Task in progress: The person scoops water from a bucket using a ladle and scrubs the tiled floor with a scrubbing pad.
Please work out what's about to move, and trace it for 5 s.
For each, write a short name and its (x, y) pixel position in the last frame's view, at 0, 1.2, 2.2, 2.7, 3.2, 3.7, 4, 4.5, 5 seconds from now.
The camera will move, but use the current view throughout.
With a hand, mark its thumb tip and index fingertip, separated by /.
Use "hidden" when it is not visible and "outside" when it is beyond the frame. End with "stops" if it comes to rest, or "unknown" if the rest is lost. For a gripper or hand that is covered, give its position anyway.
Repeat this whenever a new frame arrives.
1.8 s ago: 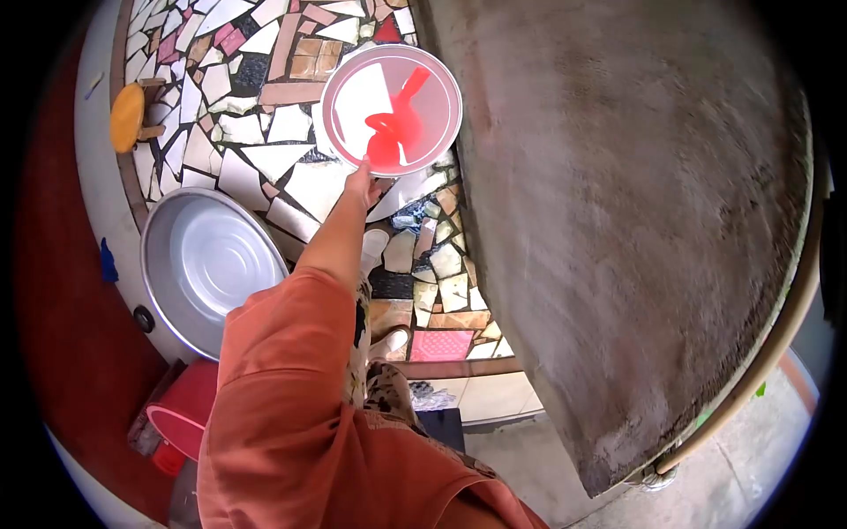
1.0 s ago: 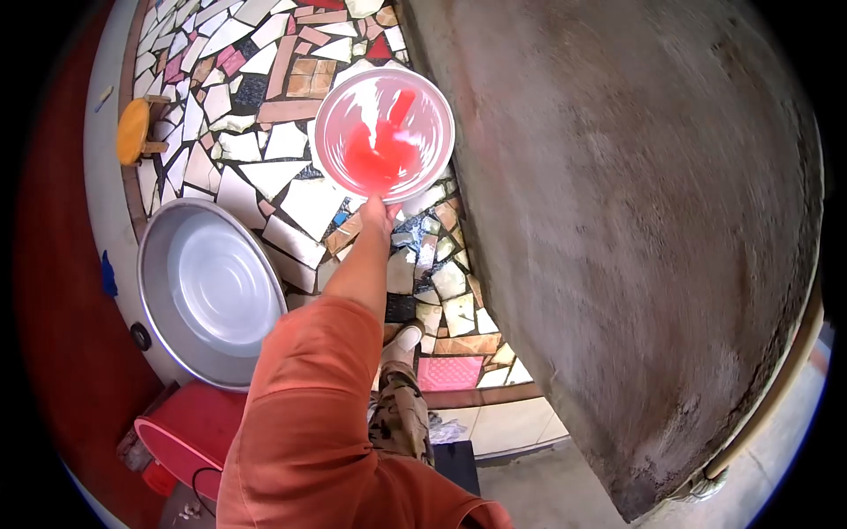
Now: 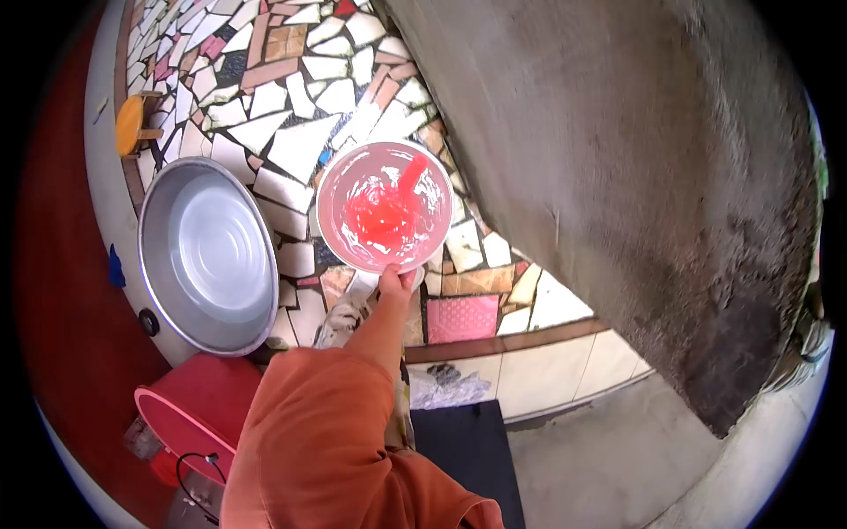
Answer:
red plastic ladle: (386, 213) (372, 214) (386, 202) (389, 224) (419, 237) (419, 321) (403, 338) (452, 326) (517, 319)
left hand: (395, 263)/(396, 256) (407, 151)/(402, 161) (382, 228)/(377, 226) (376, 268)/(373, 268) (381, 310)/(382, 300) (383, 330)/(386, 319) (377, 341)/(375, 334) (436, 337)/(431, 331) (488, 333)/(483, 325)

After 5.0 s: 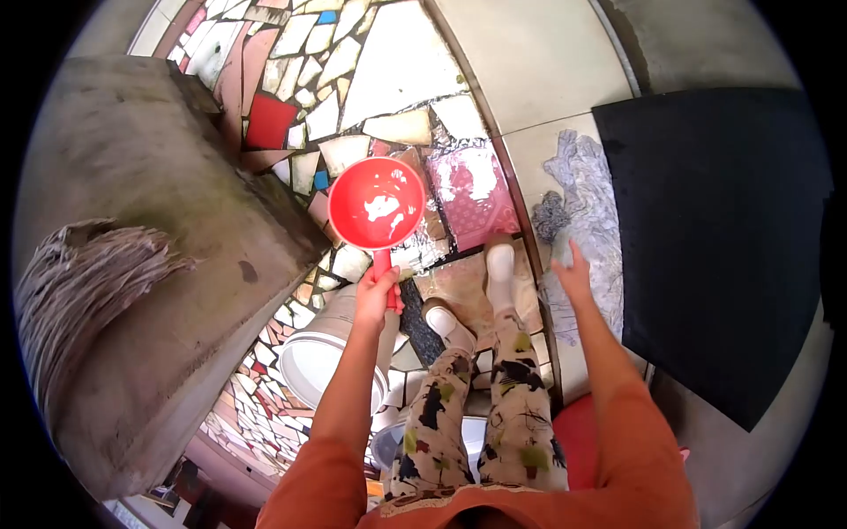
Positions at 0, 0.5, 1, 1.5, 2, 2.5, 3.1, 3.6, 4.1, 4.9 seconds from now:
red plastic ladle: (377, 208) (364, 219) (319, 150) (325, 98) (324, 74) (291, 60) (303, 83) (305, 78) (297, 81) (298, 87)
gray steel wool scrubbing pad: (551, 216) (550, 207) (483, 89) (437, 56) (412, 12) (413, 0) (423, 15) (413, 1) (387, 2) (404, 4)
left hand: (396, 268)/(392, 273) (385, 258)/(387, 267) (334, 187)/(340, 199) (329, 117)/(328, 130) (322, 83)/(324, 91) (296, 77)/(300, 85) (304, 102)/(307, 110) stops
right hand: (551, 263)/(565, 241) (538, 212)/(556, 203) (469, 82)/(484, 68) (431, 68)/(433, 51) (410, 27)/(407, 16) (410, 11)/(409, 0) (412, 15)/(415, 6) (408, 11)/(407, 3) (390, 11)/(382, 5) (393, 10)/(400, 2)

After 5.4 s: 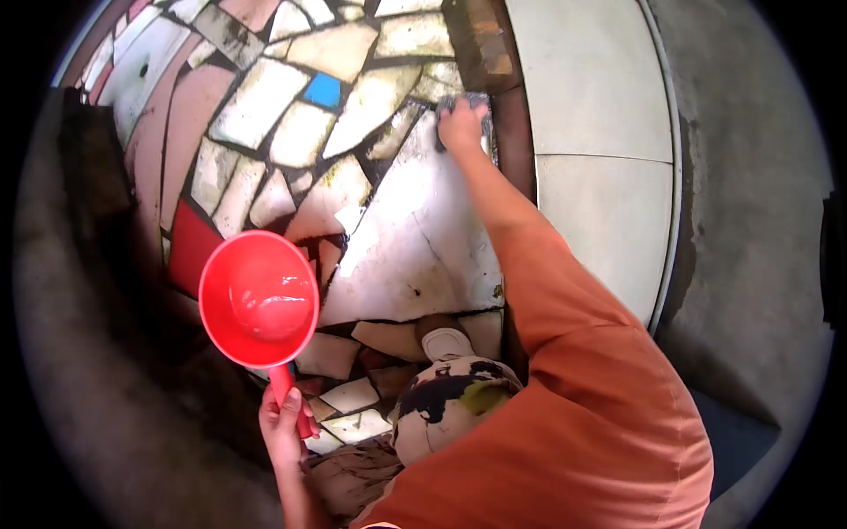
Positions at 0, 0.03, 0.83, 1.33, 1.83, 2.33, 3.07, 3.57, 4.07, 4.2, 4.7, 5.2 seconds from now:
red plastic ladle: (259, 303) (258, 304) (269, 302) (260, 319) (255, 324) (240, 337) (236, 355) (236, 345) (235, 350) (221, 358) (250, 391) (271, 411)
gray steel wool scrubbing pad: (461, 114) (463, 117) (388, 86) (432, 188) (392, 163) (385, 298) (355, 89) (403, 234) (346, 200) (321, 238) (274, 217) (248, 273)
left hand: (292, 391)/(297, 390) (290, 391)/(295, 389) (297, 388)/(300, 384) (293, 402)/(298, 398) (289, 408)/(292, 395) (275, 409)/(282, 399) (277, 424)/(281, 417) (273, 419)/(279, 405) (271, 422)/(278, 407) (266, 430)/(269, 415) (293, 456)/(297, 447) (319, 476)/(321, 465)
right hand: (443, 115)/(459, 99) (447, 123)/(461, 105) (382, 97)/(392, 71) (427, 207)/(423, 176) (401, 187)/(378, 170) (397, 294)/(381, 298) (350, 110)/(329, 102) (415, 245)/(388, 238) (354, 232)/(343, 209) (328, 261)/(322, 246) (288, 232)/(279, 234) (260, 285)/(256, 272)

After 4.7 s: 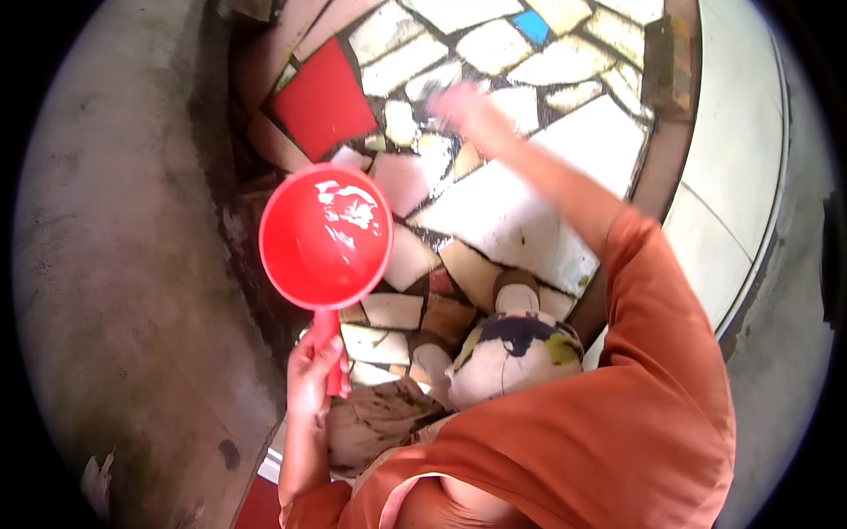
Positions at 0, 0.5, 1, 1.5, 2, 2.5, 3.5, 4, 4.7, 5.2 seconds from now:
red plastic ladle: (326, 242) (333, 277) (314, 240) (292, 202) (297, 217) (305, 185) (322, 150) (367, 124) (432, 146) (431, 136)
gray steel wool scrubbing pad: (443, 95) (383, 130) (430, 79) (381, 92) (334, 109) (363, 49) outside (587, 5) (624, 60) (630, 23)
left hand: (335, 338)/(339, 331) (351, 375)/(353, 364) (343, 341)/(352, 333) (317, 293)/(330, 284) (320, 290)/(334, 285) (330, 261)/(342, 256) (349, 227)/(356, 228) (383, 208)/(382, 216) (449, 240)/(434, 224) (441, 233)/(435, 224)
right hand: (449, 116)/(436, 113) (391, 147)/(390, 135) (435, 98)/(420, 72) (361, 207)/(354, 201) (339, 123)/(343, 122) (360, 64)/(367, 60) (525, 12)/(519, 6) (596, 16)/outside (624, 78)/(621, 50) (623, 34)/(630, 19)

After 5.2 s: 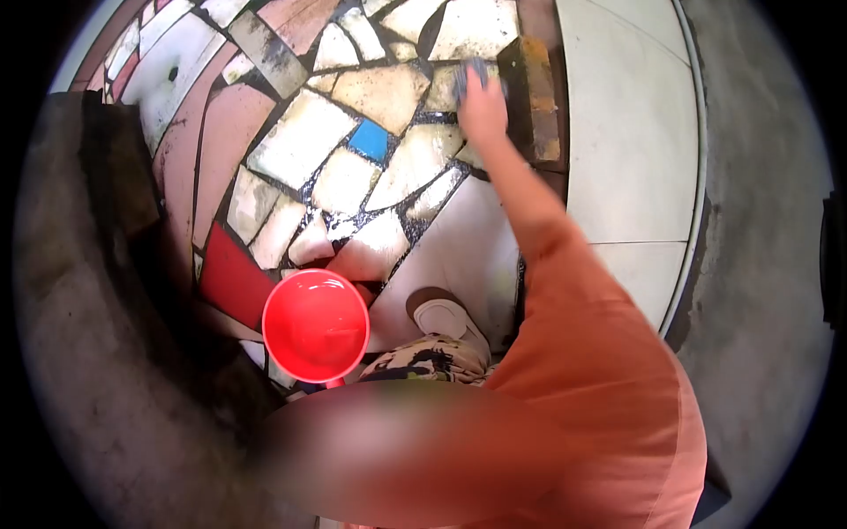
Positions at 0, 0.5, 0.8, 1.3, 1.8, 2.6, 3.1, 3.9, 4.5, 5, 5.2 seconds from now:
red plastic ladle: (316, 327) (333, 296) (338, 270) (251, 123) (248, 250) (250, 279) (262, 293) (263, 329) (264, 351) (261, 339) (262, 338)
gray steel wool scrubbing pad: (471, 79) (456, 89) (439, 253) (430, 199) (444, 76) (434, 28) (428, 106) (472, 232) (493, 306) (422, 109) (408, 130)
left hand: (349, 402)/(345, 392) (360, 378)/(347, 365) (364, 356)/(337, 344) (286, 255)/(235, 231) (294, 338)/(258, 328) (300, 360)/(266, 352) (308, 371)/(276, 362) unknown
right hand: (466, 99)/(470, 73) (455, 113)/(455, 79) (443, 281)/(424, 267) (434, 230)/(419, 209) (436, 87)/(436, 67) (428, 26)/(431, 5) (436, 117)/(424, 98) unknown

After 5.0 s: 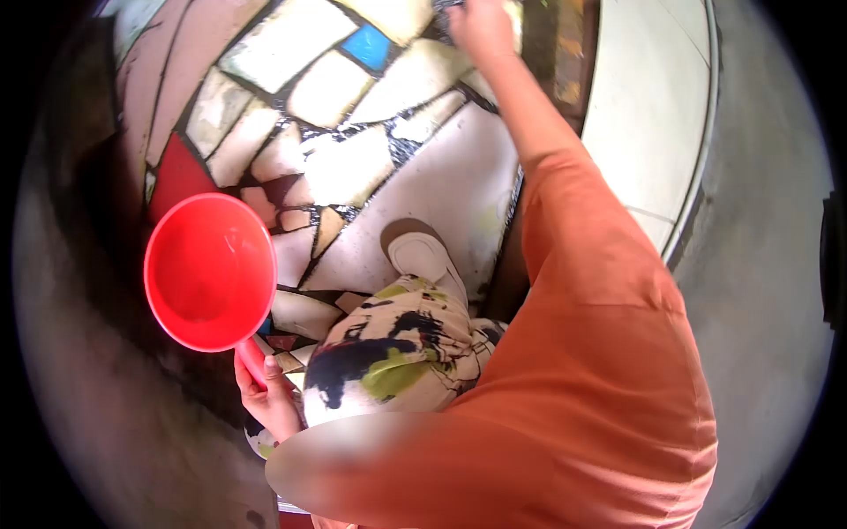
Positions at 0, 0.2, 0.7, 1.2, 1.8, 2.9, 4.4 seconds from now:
red plastic ladle: (212, 275) (213, 274) (208, 293) (215, 295) (228, 279) (252, 388) (254, 360)
gray steel wool scrubbing pad: (450, 16) (436, 29) (417, 66) (439, 80) (365, 107) (308, 296) (253, 23)
left hand: (267, 356)/(242, 344) (267, 356)/(247, 342) (266, 368)/(251, 355) (269, 366)/(254, 356) (272, 350)/(278, 340) (315, 434)/(318, 424) (309, 406)/(317, 399)
right hand: (449, 19)/outside (438, 31)/(448, 9) (452, 61)/(425, 56) (469, 84)/(435, 60) (416, 87)/(348, 80) (328, 316)/(317, 317) (251, 37)/(243, 31)

